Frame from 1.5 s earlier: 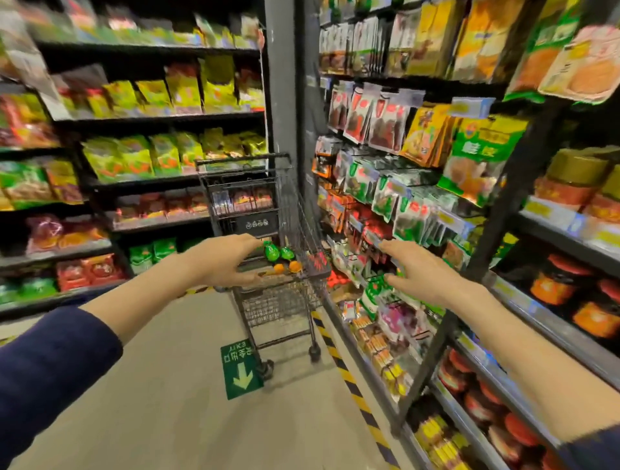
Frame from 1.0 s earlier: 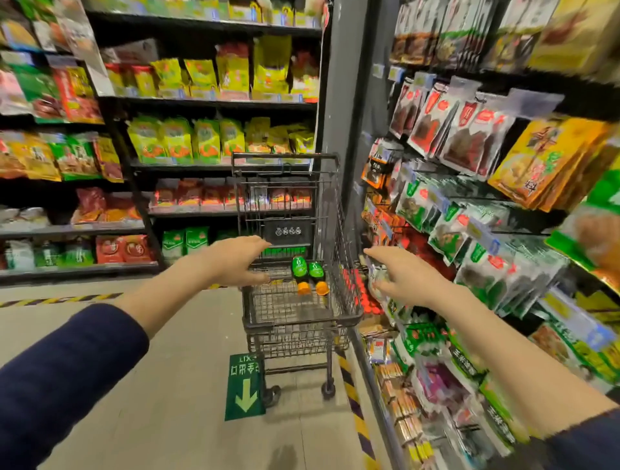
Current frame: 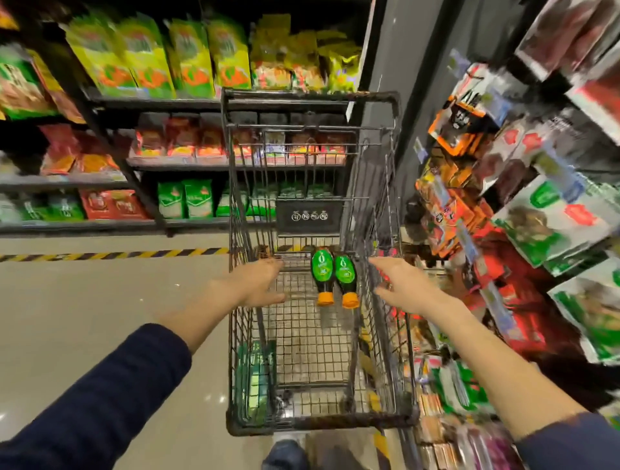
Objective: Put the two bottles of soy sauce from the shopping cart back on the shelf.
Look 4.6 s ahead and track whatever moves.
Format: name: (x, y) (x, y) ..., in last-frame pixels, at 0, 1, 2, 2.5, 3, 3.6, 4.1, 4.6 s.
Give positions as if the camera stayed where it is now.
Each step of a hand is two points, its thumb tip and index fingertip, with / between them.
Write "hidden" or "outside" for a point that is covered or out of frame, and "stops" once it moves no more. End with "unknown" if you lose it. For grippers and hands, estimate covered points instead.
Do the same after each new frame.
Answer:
green-label sauce bottle with orange cap: (323, 272) (323, 272) (314, 272) (302, 277) (301, 271) (297, 260) (298, 220) (413, 165)
green-label sauce bottle with orange cap: (346, 276) (346, 276) (345, 278) (345, 280) (337, 282) (336, 278) (352, 235) (540, 244)
left hand: (291, 292)/(286, 255) (331, 283)/(311, 293) (322, 282)/(310, 284) (312, 278)/(300, 296) (311, 279)/(297, 284) (307, 271)/(295, 272) (304, 240)/(297, 232) (392, 204)/(382, 193)
right hand: (376, 286)/(368, 255) (346, 278)/(350, 271) (344, 283)/(352, 283) (340, 282)/(349, 285) (331, 284)/(342, 290) (329, 273)/(336, 282) (346, 245)/(352, 239) (500, 269)/(511, 253)

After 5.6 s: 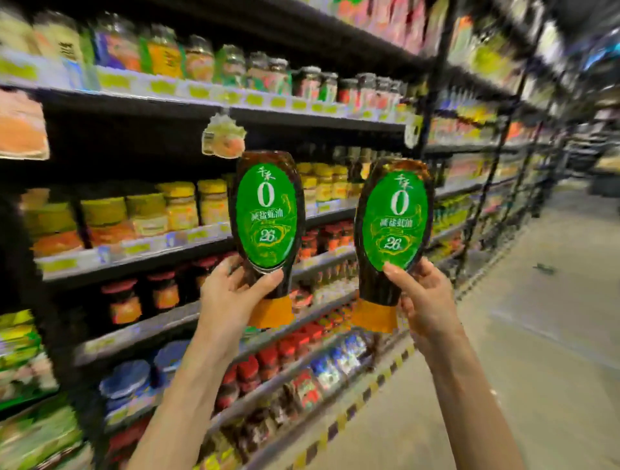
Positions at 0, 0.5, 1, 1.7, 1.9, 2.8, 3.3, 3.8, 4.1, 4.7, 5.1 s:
green-label sauce bottle with orange cap: (267, 231) (444, 202) (494, 184) (494, 188) (474, 186) (427, 173) (412, 181) (405, 183) stops
green-label sauce bottle with orange cap: (391, 235) (557, 208) (565, 192) (565, 181) (536, 179) (460, 168) (450, 168) (446, 166) (436, 169) (425, 175) (419, 178)
left hand: (274, 275)/(260, 255) (446, 232)/(438, 212) (496, 205)/(486, 192) (502, 200)/(490, 192) (480, 199)/(471, 191) (430, 184)/(426, 173) (420, 189)/(408, 185) (419, 188)/(399, 188) (413, 193)/(399, 190) (414, 193)/(404, 188) (412, 194)/(404, 187)
right hand: (376, 268)/(379, 252) (539, 231)/(544, 222) (551, 214)/(562, 202) (558, 190)/(554, 191) (531, 187)/(524, 189) (454, 177)/(453, 175) (445, 175)/(444, 176) (448, 176)/(438, 173) (435, 182)/(434, 175) (425, 185)/(424, 178) (421, 187)/(418, 180)

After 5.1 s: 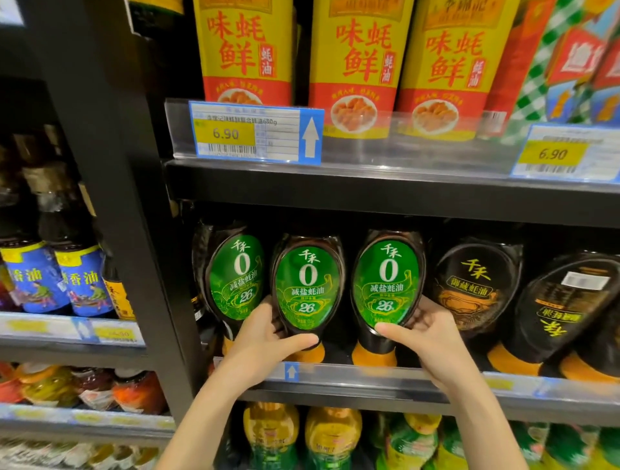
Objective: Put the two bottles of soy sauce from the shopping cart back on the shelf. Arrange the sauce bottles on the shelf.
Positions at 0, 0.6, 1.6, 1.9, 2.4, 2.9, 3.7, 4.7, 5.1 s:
left hand: (314, 342)/(301, 301) (323, 341)/(291, 307) (329, 400)/(307, 335) (328, 401)/(306, 335) (326, 397)/(306, 331) (329, 400)/(305, 333) (320, 434)/(315, 351) outside unknown
right hand: (374, 331)/(383, 297) (378, 338)/(382, 300) (345, 392)/(368, 338) (341, 389)/(369, 340) (343, 390)/(368, 338) (344, 387)/(371, 338) (376, 428)/(386, 360) outside outside

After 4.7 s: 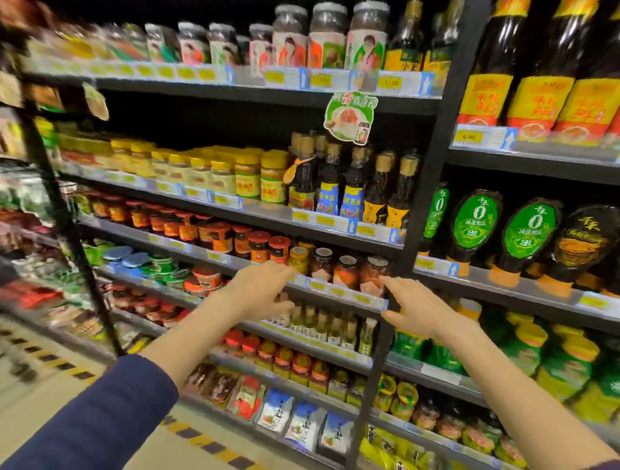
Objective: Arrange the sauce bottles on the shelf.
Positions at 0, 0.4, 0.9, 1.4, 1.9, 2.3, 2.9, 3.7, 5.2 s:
left hand: (300, 300)/(303, 265) (156, 271)/(164, 239) (177, 234)/(184, 207) (224, 213)/(230, 185) (226, 209)/(238, 184) (226, 209)/(239, 185) (226, 209)/(235, 184) (185, 199)/(194, 176) (139, 187)/(154, 172)
right hand: (382, 310)/(379, 274) (241, 274)/(247, 248) (228, 235)/(231, 210) (243, 215)/(252, 187) (247, 221)/(265, 193) (248, 223)/(267, 197) (244, 220)/(265, 196) (197, 212)/(216, 191) (158, 207)/(176, 184)

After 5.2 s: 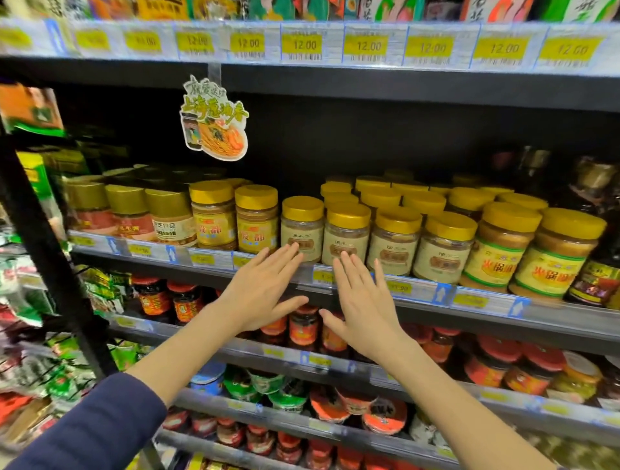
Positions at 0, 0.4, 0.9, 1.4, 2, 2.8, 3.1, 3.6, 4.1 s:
left hand: (312, 294)/(302, 248) (313, 292)/(303, 250) (315, 291)/(304, 249) (240, 282)/(228, 242) (203, 278)/(209, 239) (149, 277)/(166, 236) (115, 277)/(126, 235) (121, 272)/(132, 241) (127, 271)/(133, 239)
right hand: (322, 316)/(343, 265) (319, 308)/(345, 266) (320, 305)/(345, 267) (251, 301)/(267, 253) (219, 290)/(254, 250) (156, 290)/(194, 250) (121, 279)/(148, 229) (128, 282)/(153, 231) (128, 279)/(152, 229)

